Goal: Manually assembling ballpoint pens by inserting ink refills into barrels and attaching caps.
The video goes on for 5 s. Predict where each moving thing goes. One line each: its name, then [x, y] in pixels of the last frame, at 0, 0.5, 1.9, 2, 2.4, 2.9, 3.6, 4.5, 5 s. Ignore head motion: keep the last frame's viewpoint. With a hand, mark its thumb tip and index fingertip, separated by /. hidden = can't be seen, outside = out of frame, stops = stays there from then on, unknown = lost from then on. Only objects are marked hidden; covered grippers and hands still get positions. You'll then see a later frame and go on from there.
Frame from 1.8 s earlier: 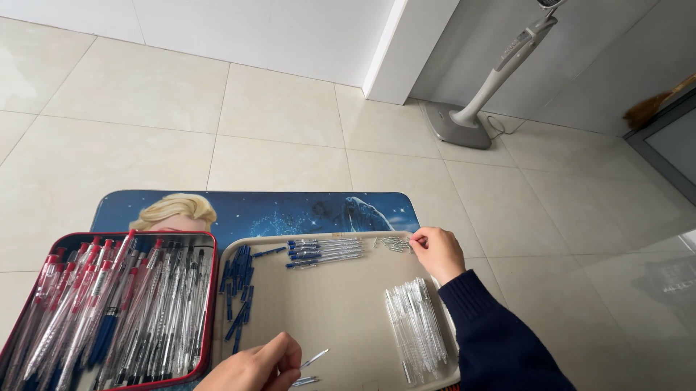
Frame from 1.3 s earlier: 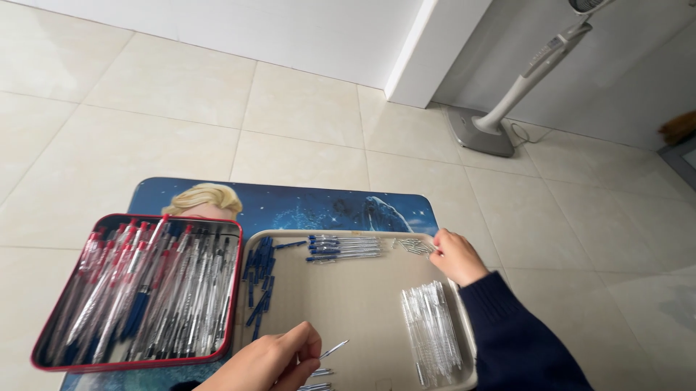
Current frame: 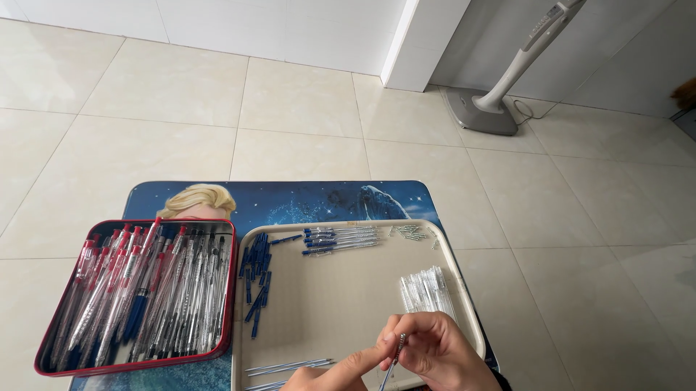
thin ink refill: hidden [369, 372] [349, 363] [350, 348] [331, 339] [354, 361] [338, 346] [374, 325] [378, 318]
small metal spring: [402, 341] [377, 350] [368, 350] [366, 346] [347, 337] [370, 352] hidden hidden hidden
clear pen barrel: hidden hidden hidden hidden hidden [409, 305] [378, 320] [377, 323] [378, 318]
blue pen plunger cap: hidden hidden hidden hidden hidden hidden hidden [291, 295] [325, 339]
right hand: [399, 349]/[392, 355] [383, 366]/[378, 374] [444, 334]/[424, 324] [417, 349]/[396, 319] [399, 348]/[377, 316] [413, 312]/[406, 296] [378, 322]/[370, 317] [372, 328]/[366, 320] [373, 322]/[368, 314]

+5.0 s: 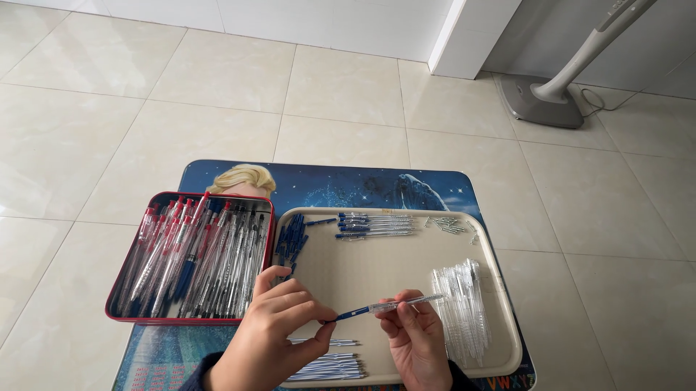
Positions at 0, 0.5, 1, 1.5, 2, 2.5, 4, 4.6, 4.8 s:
clear pen barrel: [407, 303] [399, 320] [397, 326] [403, 324] [389, 326] [394, 326] [392, 219] [376, 217] [376, 217]
blue pen plunger cap: [351, 314] [366, 337] [365, 333] [370, 332] [348, 318] [366, 335] hidden [349, 215] [349, 215]
left hand: [334, 323]/[330, 326] [361, 364]/[360, 325] [353, 344]/[362, 329] [356, 340]/[368, 335] [365, 329]/[357, 324] [354, 348]/[374, 336] [343, 234]/[357, 235] [319, 304]/[312, 315] [316, 340]/[313, 340]
right hand: [401, 307]/[397, 299] [392, 327]/[389, 323] [390, 329]/[390, 331] [387, 331]/[386, 332] [366, 330]/[368, 321] [386, 333]/[383, 329] [388, 316]/[389, 300] [388, 312]/[386, 299] [387, 311]/[383, 300]

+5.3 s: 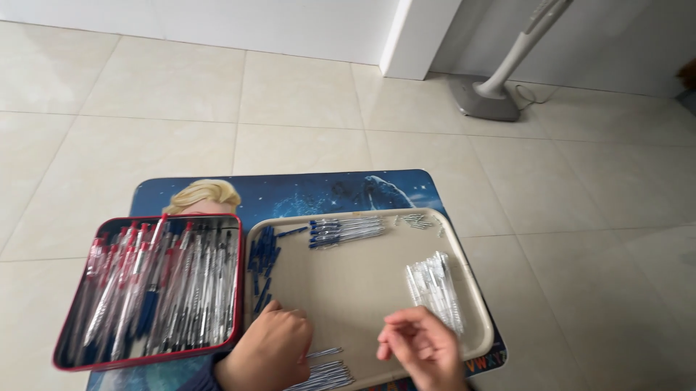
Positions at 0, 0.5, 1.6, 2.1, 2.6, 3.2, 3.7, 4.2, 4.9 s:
thin ink refill: [322, 351] [329, 335] [336, 330] [337, 330] [336, 331] [350, 344] [356, 366] [354, 358] [352, 355]
small metal spring: hidden hidden [443, 223] [439, 221] [434, 220] [427, 259] [391, 302] [385, 312] [373, 329]
left hand: [296, 359]/[296, 359] [311, 350]/[312, 346] [320, 342]/[324, 334] [321, 339]/[327, 332] [320, 340]/[327, 333] [337, 359]/[367, 336] [352, 384]/[383, 307] [346, 373]/[379, 313] [354, 367]/[375, 333]
right hand: [389, 335]/[386, 328] [449, 234]/[441, 233] [441, 225]/[438, 223] [441, 221]/[442, 225] [438, 223]/[438, 225] [441, 273]/[429, 264] [389, 311]/[382, 308] [383, 317]/[369, 317] [456, 283]/[455, 278]

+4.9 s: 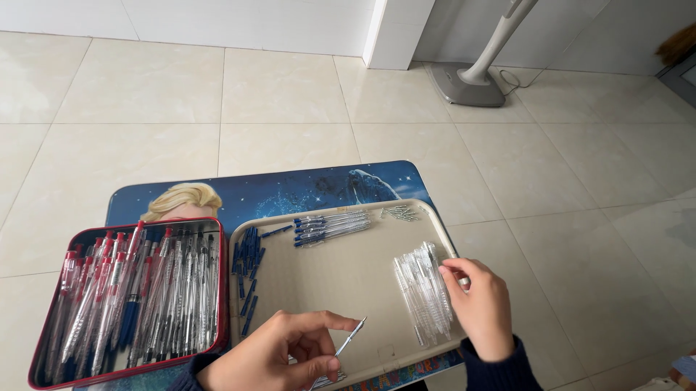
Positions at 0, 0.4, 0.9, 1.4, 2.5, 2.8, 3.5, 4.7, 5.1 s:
thin ink refill: [339, 352] [339, 348] [328, 320] [325, 320] [297, 315] hidden hidden hidden hidden
small metal spring: [360, 325] [359, 325] [348, 304] [347, 305] hidden hidden hidden hidden hidden
clear pen barrel: [444, 285] [448, 284] [376, 294] [372, 296] [320, 310] [368, 280] [345, 288] [343, 309] [340, 305]
blue pen plunger cap: hidden hidden hidden hidden hidden hidden [301, 295] [320, 305] [317, 300]
left hand: [342, 364]/[363, 328] [342, 361]/[361, 330] [326, 328]/[341, 314] [322, 329]/[340, 315] [261, 311]/[310, 263] [246, 299]/[254, 313] [296, 308]/[289, 308] [313, 289]/[329, 287] [300, 280]/[330, 284]
right hand: [444, 272]/[443, 268] [444, 275]/[441, 271] [395, 297]/[379, 286] [396, 296]/[377, 287] [330, 315]/[317, 304] [368, 293]/[360, 286] [354, 298]/[341, 282] [346, 311]/[343, 286] [353, 308]/[343, 301]

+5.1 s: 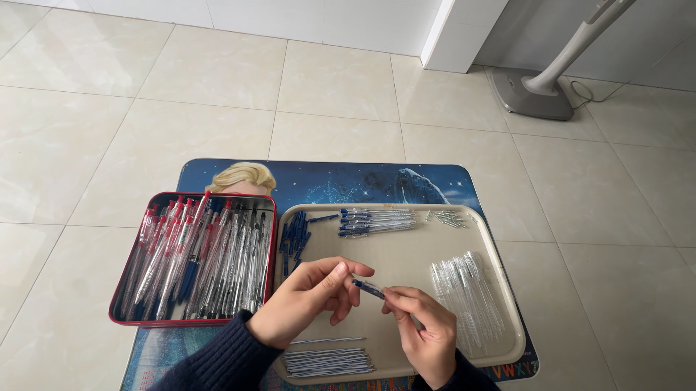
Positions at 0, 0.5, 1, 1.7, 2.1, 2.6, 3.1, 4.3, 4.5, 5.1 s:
clear pen barrel: [385, 296] [386, 296] [382, 298] [386, 299] [388, 297] [374, 214] [378, 213] [378, 213] [378, 213] hidden
blue pen plunger cap: [367, 287] [368, 285] [363, 291] [369, 292] [367, 293] [351, 214] [351, 211] [351, 211] [351, 211] hidden
thin ink refill: [327, 340] [327, 340] [327, 340] [327, 340] [327, 340] [327, 340] [327, 340] [353, 326] [359, 344] [309, 270]
small metal spring: hidden hidden hidden hidden hidden hidden hidden [481, 228] [423, 269] hidden
left hand: [347, 266]/[374, 275] [345, 259]/[375, 275] [352, 270]/[372, 271] [359, 275]/[375, 273] [334, 256]/[345, 254] [305, 249]/[312, 258] [328, 266]/[323, 268] [343, 329]/[341, 330] [348, 334]/[362, 336] [329, 271]/[343, 259]
right hand: [393, 303]/[384, 295] [393, 301]/[384, 293] [390, 306]/[381, 299] [390, 304]/[382, 296] [394, 304]/[389, 289] [384, 212]/[379, 213] [439, 203]/[433, 205] [482, 224]/[483, 231] [447, 276]/[435, 266] [312, 338]/[312, 335]

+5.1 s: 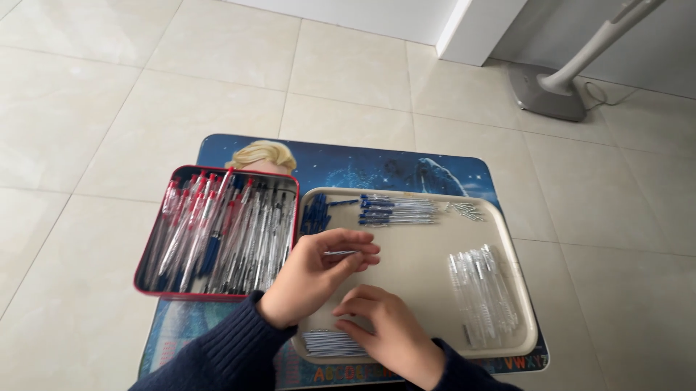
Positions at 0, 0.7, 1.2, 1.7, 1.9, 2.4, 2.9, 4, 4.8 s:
thin ink refill: [339, 253] [347, 243] [389, 310] [387, 312] [388, 311] [387, 308] [383, 300] [375, 302] hidden
small metal spring: hidden hidden [420, 264] [411, 274] [413, 274] [409, 278] [405, 273] [408, 275] hidden
clear pen barrel: hidden hidden hidden hidden hidden hidden [503, 294] [432, 273] [422, 258]
left hand: [361, 255]/[373, 244] [358, 243]/[367, 229] [399, 325]/[420, 269] [398, 327]/[413, 266] [398, 326]/[414, 269] [401, 322]/[414, 266] [397, 311]/[408, 273] [388, 306]/[409, 287] [348, 236]/[344, 230]
right hand: [335, 320]/[335, 317] [358, 305]/[344, 290] [421, 269]/[412, 271] [417, 273]/[408, 269] [419, 273]/[411, 271] [411, 286]/[399, 288] [505, 279]/[506, 276] [454, 281]/[432, 264] [426, 271]/[414, 260]

